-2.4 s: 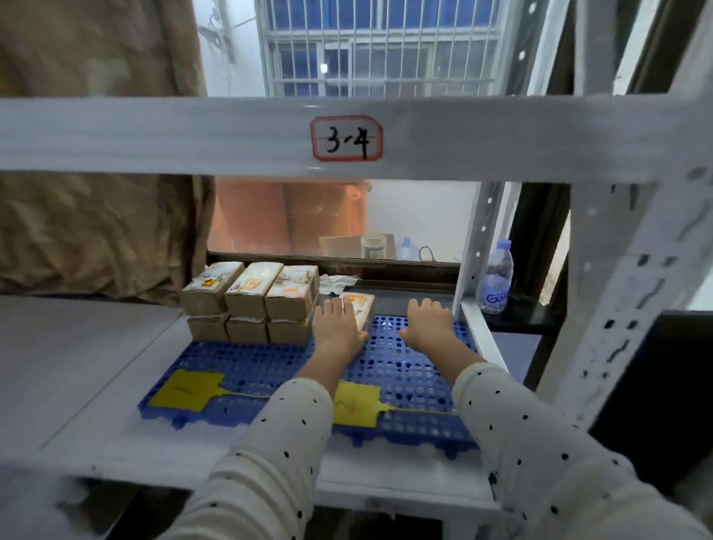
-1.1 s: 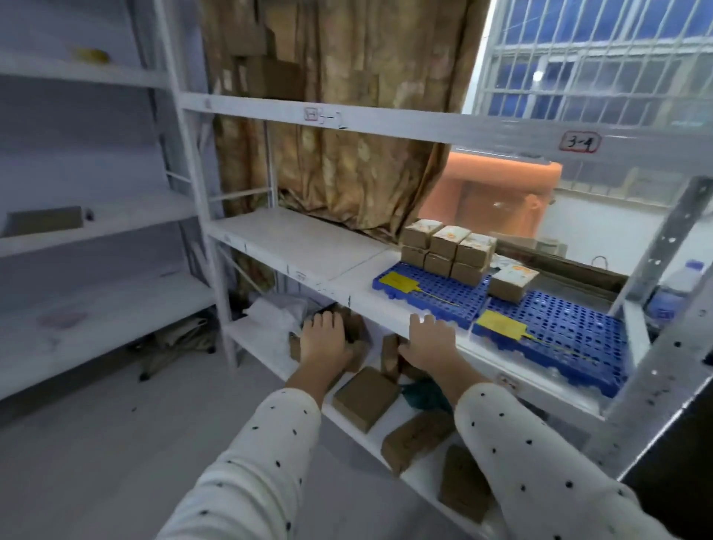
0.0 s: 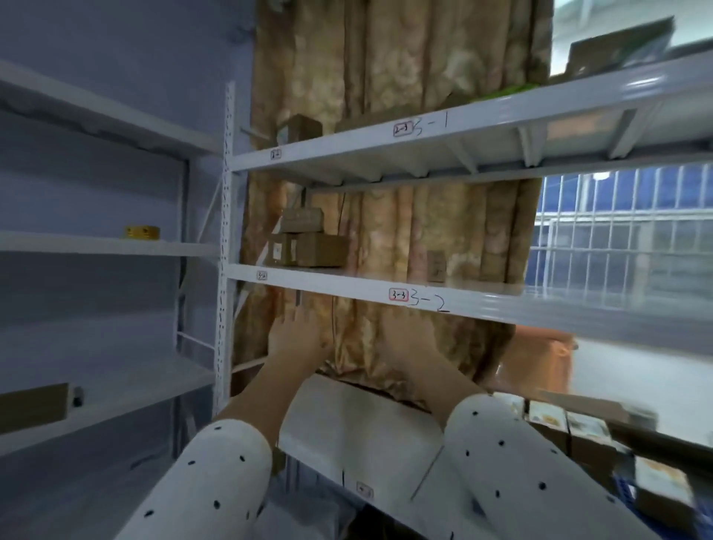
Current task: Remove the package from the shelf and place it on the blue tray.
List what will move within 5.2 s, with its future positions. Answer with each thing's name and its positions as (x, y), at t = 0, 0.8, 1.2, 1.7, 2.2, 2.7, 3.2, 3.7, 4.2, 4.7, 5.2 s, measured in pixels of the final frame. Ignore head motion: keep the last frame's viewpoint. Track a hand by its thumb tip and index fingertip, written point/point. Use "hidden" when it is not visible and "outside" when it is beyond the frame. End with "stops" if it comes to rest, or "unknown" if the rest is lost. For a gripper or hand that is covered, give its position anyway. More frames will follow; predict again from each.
small cardboard box with yellow sticker: (436, 266) (436, 266) (436, 266) (431, 266) (392, 252) (387, 251) (392, 247) (394, 242) (400, 233) (473, 242) (664, 536)
left hand: (332, 334)/(313, 304) (354, 249)/(346, 245) (369, 246)/(366, 248) (393, 247)/(392, 250) (389, 229)/(396, 247) (381, 247)/(386, 247) (392, 256)/(398, 246) (404, 252)/(390, 227) (404, 251)/(397, 212) (480, 275)/(479, 215) outside/(652, 464)
right hand: (385, 338)/(390, 313) (417, 259)/(434, 241) (433, 254)/(461, 237) (429, 264)/(452, 249) (393, 254)/(400, 238) (393, 245)/(405, 240) (393, 251)/(411, 248) (400, 235)/(409, 241) (415, 226)/(414, 245) (533, 262)/(566, 266) outside

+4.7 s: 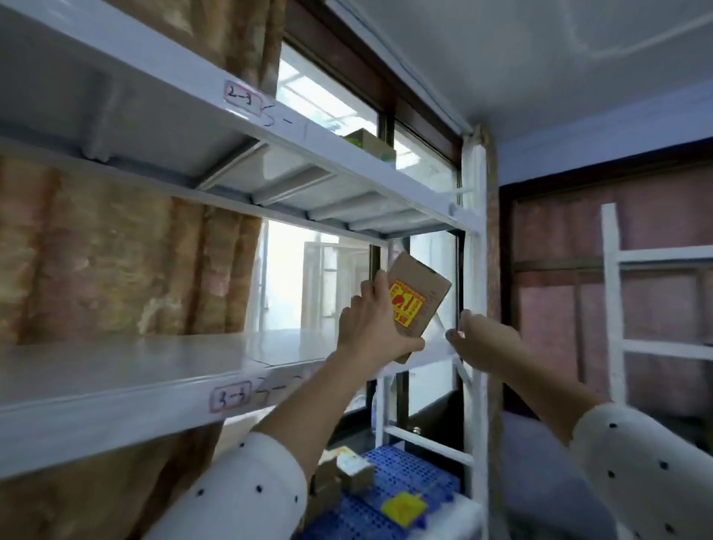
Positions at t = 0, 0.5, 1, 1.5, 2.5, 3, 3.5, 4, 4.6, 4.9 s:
small cardboard box with yellow sticker: (410, 303) (552, 484) (478, 497) (433, 467) (391, 448) (377, 450) (365, 450) (370, 451) (371, 458) (371, 458)
left hand: (426, 340)/(383, 269) (586, 518)/(506, 444) (503, 521)/(449, 479) (451, 479)/(407, 454) (406, 453)/(376, 451) (387, 448)/(360, 443) (375, 446)/(350, 447) (372, 440)/(352, 437) (390, 434)/(375, 417) (403, 414)/(389, 397)
right hand: (448, 322)/(461, 322) (606, 532)/(614, 501) (547, 527)/(551, 508) (477, 486)/(480, 474) (417, 449)/(416, 446) (397, 444)/(396, 442) (380, 443)/(380, 444) (381, 445)/(372, 437) (397, 434)/(388, 413) (415, 419)/(406, 394)

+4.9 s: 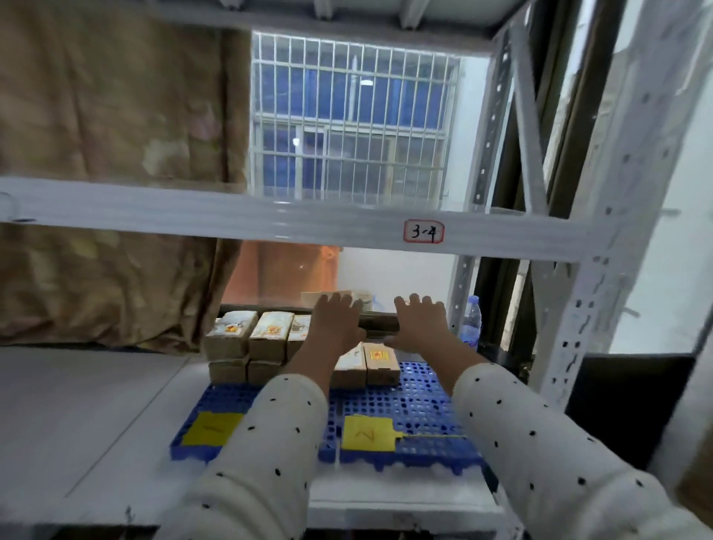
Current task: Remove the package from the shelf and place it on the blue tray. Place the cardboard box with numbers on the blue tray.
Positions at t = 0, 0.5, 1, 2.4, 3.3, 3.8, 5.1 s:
left hand: (362, 322)/(358, 295) (349, 309)/(348, 271) (149, 393)/(151, 339) outside outside outside outside
right hand: (380, 336)/(399, 301) (386, 321)/(412, 280) (227, 431)/(270, 357) outside outside outside outside

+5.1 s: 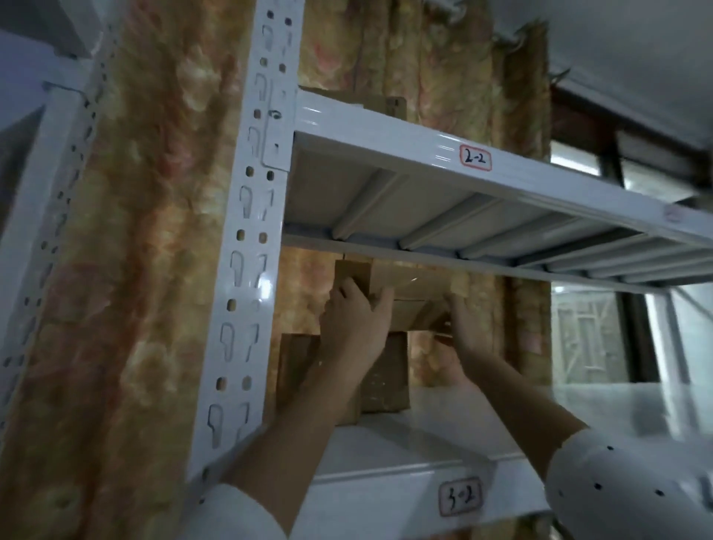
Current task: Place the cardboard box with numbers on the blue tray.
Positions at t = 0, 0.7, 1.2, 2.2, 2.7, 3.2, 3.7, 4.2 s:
cardboard box marked 2-2: (396, 296) outside hidden hidden outside outside outside outside
left hand: (385, 283)/(357, 278) outside unknown
right hand: (445, 289)/(436, 298) outside unknown

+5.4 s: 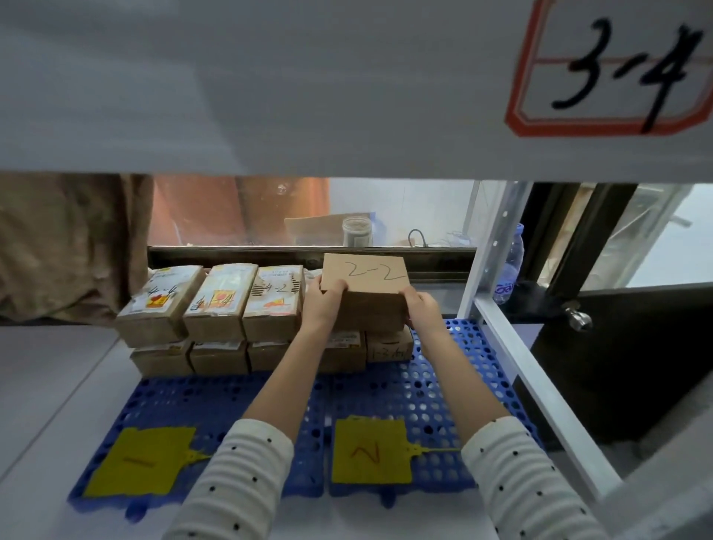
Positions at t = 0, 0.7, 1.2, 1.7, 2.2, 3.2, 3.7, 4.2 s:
left hand: (345, 279)/(336, 276) (355, 281)/(324, 254) (377, 345)/(370, 298) (353, 529)/(303, 464) unknown
right hand: (403, 288)/(399, 298) (428, 304)/(427, 314) (433, 357)/(453, 344) (422, 487)/(430, 412) outside unknown

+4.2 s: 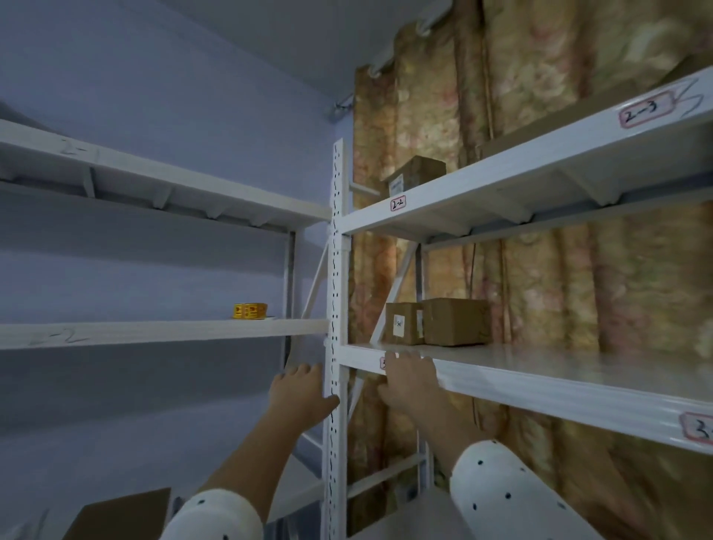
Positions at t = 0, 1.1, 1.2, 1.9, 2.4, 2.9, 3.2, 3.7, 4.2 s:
taped cardboard box with 4-4 label and yellow stickers: (403, 323) (403, 323) (403, 323) (403, 324) (406, 324) (388, 302) (380, 286) (380, 289) (352, 376)
left hand: (337, 391)/(321, 359) (372, 333)/(366, 317) (374, 331)/(367, 316) (390, 309)/(386, 311) (387, 299)/(401, 315) (374, 295)/(383, 302) (371, 293)/(372, 292) (355, 301)/(363, 285) (345, 390)/(363, 358)
right hand: (381, 379)/(388, 354) (391, 323)/(407, 307) (392, 321)/(410, 308) (407, 310)/(424, 321) (408, 303)/(423, 301) (389, 289)/(400, 296) (390, 289)/(392, 289) (372, 305)/(409, 296) (315, 394)/(357, 395)

